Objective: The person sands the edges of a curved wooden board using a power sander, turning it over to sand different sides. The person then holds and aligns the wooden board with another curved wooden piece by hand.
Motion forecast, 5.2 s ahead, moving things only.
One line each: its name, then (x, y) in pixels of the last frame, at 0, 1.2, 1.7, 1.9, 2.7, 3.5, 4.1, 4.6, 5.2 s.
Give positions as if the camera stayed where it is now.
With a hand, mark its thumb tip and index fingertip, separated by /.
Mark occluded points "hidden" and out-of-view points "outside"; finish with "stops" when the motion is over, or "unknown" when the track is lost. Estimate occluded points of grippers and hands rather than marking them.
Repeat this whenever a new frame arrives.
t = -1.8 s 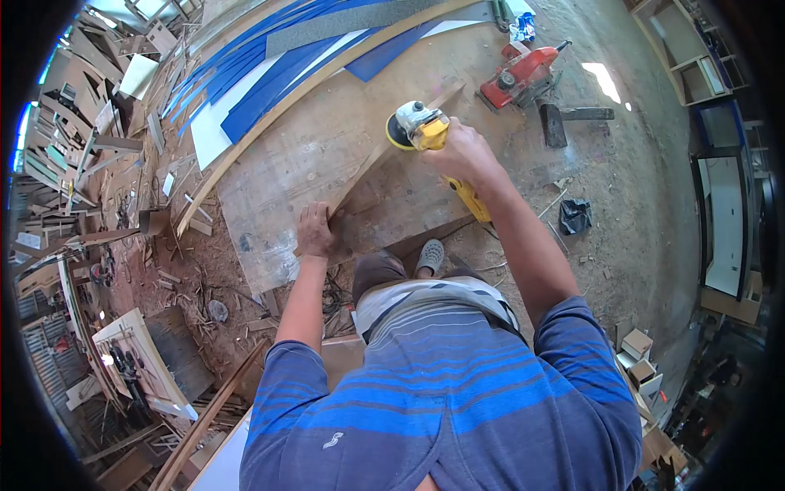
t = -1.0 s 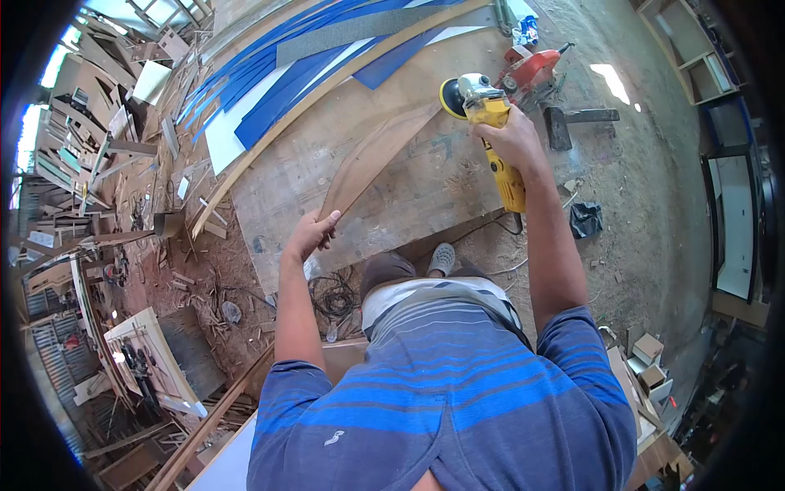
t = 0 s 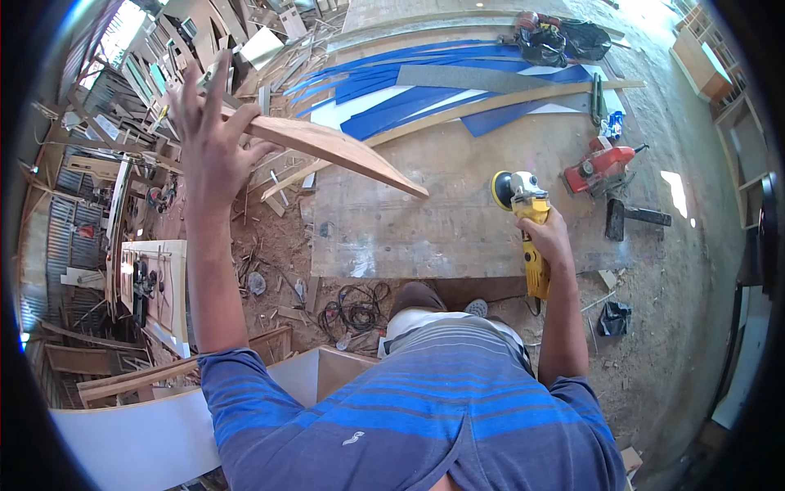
curved wooden board: (346, 152) (386, 113) (423, 128) (420, 132) (397, 137) (397, 146) (398, 141) (399, 145) (414, 143)
yellow power sander: (532, 223) (479, 109) (491, 111) (487, 112) (463, 111) (475, 141) (476, 127) (494, 147) (510, 168)
left hand: (273, 137)/(257, 118) (262, 18)/outside (298, 11)/outside (296, 13)/outside (283, 21)/outside (272, 29)/(306, 14) (270, 29)/(305, 25) (276, 32)/(307, 29) (293, 24)/(325, 22)
right hand: (520, 221)/(531, 210) (448, 82)/(446, 79) (461, 84)/(447, 81) (456, 92)/(441, 89) (431, 80)/(430, 82) (445, 119)/(448, 121) (440, 105)/(447, 112) (465, 126)/(470, 136) (488, 143)/(490, 155)

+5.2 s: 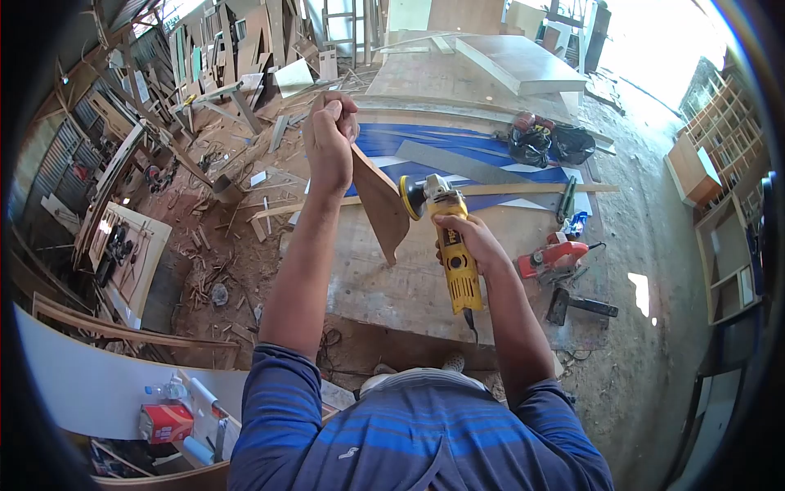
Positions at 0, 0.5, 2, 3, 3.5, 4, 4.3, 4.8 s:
curved wooden board: (381, 203) (386, 206) hidden (389, 202) (391, 199) (400, 202) (405, 204) (410, 205)

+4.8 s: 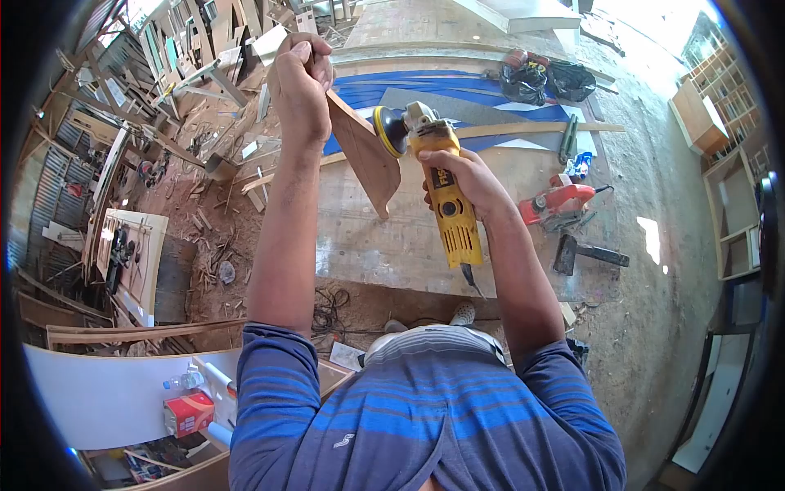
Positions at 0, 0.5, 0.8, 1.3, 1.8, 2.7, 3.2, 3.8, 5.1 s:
curved wooden board: (370, 157) (368, 156) (366, 156) (291, 175) (287, 183) (341, 205) (331, 200) (346, 182) (410, 236)
yellow power sander: (443, 180) (448, 199) (445, 207) (469, 223) (453, 221) (477, 234) (473, 237) (471, 227) (498, 254)
left hand: (298, 45)/(327, 50) (292, 48)/(314, 53) (283, 49)/(312, 51) (218, 155)/(218, 160) (244, 176)/(240, 174) (292, 138)/(294, 146) (304, 127)/(299, 135) (338, 136)/(339, 137) (416, 243)/(416, 228)
right hand: (423, 153)/(427, 166) (433, 175)/(433, 191) (433, 183)/(429, 199) (462, 204)/(460, 214) (443, 201)/(443, 209) (471, 218)/(468, 225) (465, 219)/(463, 223) (464, 212)/(462, 214) (490, 247)/(496, 239)

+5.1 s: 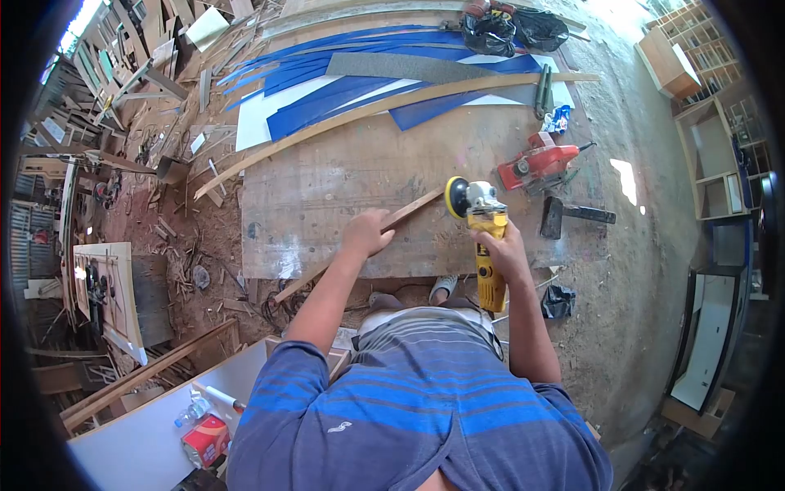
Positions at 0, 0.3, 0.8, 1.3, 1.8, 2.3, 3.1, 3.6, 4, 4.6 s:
curved wooden board: (383, 223) (368, 237) (369, 236) (370, 233) (371, 234) (369, 232) (370, 235) (373, 231) (373, 230) (390, 230)
yellow power sander: (487, 238) (438, 242) (431, 237) (461, 210) (431, 226) (461, 200) (431, 231) (474, 202) (493, 215) (499, 222)
left hand: (392, 231)/(388, 213) (367, 243)/(358, 236) (363, 245)/(357, 235) (366, 247)/(357, 236) (366, 243)/(358, 236) (366, 247)/(358, 237) (361, 246)/(357, 236) (367, 247)/(358, 237) (371, 246)/(361, 232) (395, 255)/(374, 220)
right hand: (477, 233)/(482, 221) (423, 246)/(442, 228) (418, 242)/(440, 227) (454, 217)/(474, 207) (419, 234)/(440, 218) (457, 208)/(474, 195) (419, 237)/(440, 222) (469, 209)/(487, 197) (481, 214)/(506, 209) (487, 219)/(510, 215)

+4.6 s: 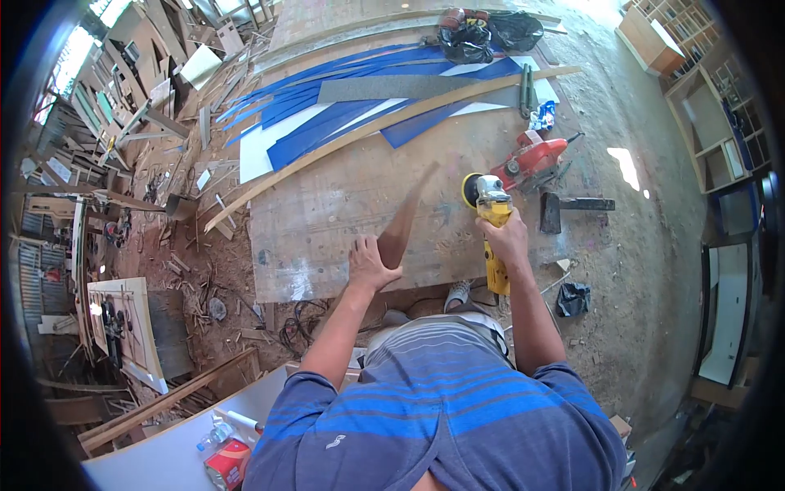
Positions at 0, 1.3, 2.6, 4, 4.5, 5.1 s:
curved wooden board: (391, 243) (295, 211) (337, 210) (334, 216) (351, 213) (341, 212)
yellow power sander: (494, 222) (419, 191) (416, 185) (438, 197) (425, 193) (447, 210)
left hand: (398, 267)/(375, 235) (123, 141)/(158, 148) (181, 92)/(224, 36) (178, 102)/(224, 59) (195, 84)/(241, 47) (187, 92)/(230, 58)
right hand: (482, 220)/(505, 214) (388, 182)/(389, 165) (374, 167)/(384, 170) (402, 178)/(413, 182) (386, 176)/(396, 176) (421, 189)/(423, 201)

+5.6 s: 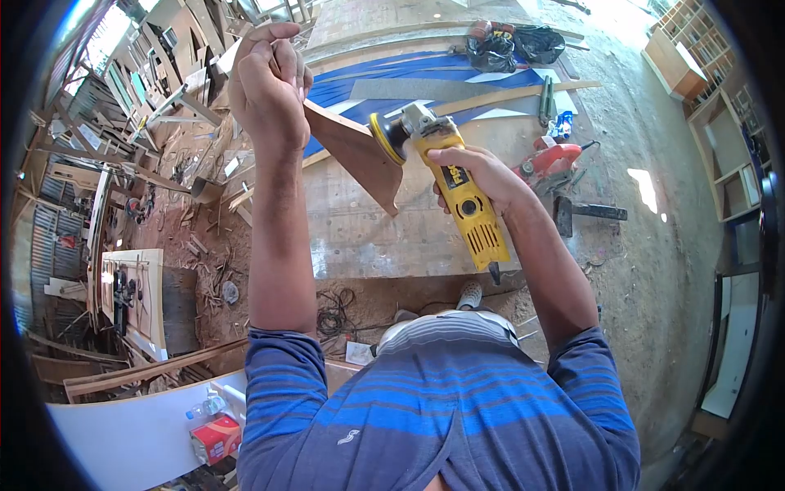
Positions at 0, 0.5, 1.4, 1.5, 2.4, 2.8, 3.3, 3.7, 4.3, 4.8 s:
curved wooden board: (363, 156) (366, 157) (348, 149) (348, 148) (358, 145) (365, 145) (373, 144) (374, 146) (365, 144) (366, 111)
yellow power sander: (456, 179) (448, 171) (453, 175) (452, 172) (454, 179) (455, 184) (459, 187) (461, 185) (456, 204) (470, 189)
left hand: (260, 44)/(298, 26) (266, 41)/(304, 24) (256, 44)/(292, 25) (259, 46)/(294, 25) (256, 43)/(292, 26) (260, 41)/(295, 24) (268, 36)/(305, 22) (273, 35)/(313, 21) (263, 31)/(304, 25) (356, 116)/(350, 128)
right hand: (432, 155)/(435, 171) (422, 146)/(426, 157) (430, 154)/(434, 164) (427, 151)/(433, 161) (434, 156)/(437, 171) (440, 162)/(439, 181) (442, 166)/(442, 183) (446, 162)/(443, 179) (446, 181)/(438, 199) (466, 173)/(458, 188)

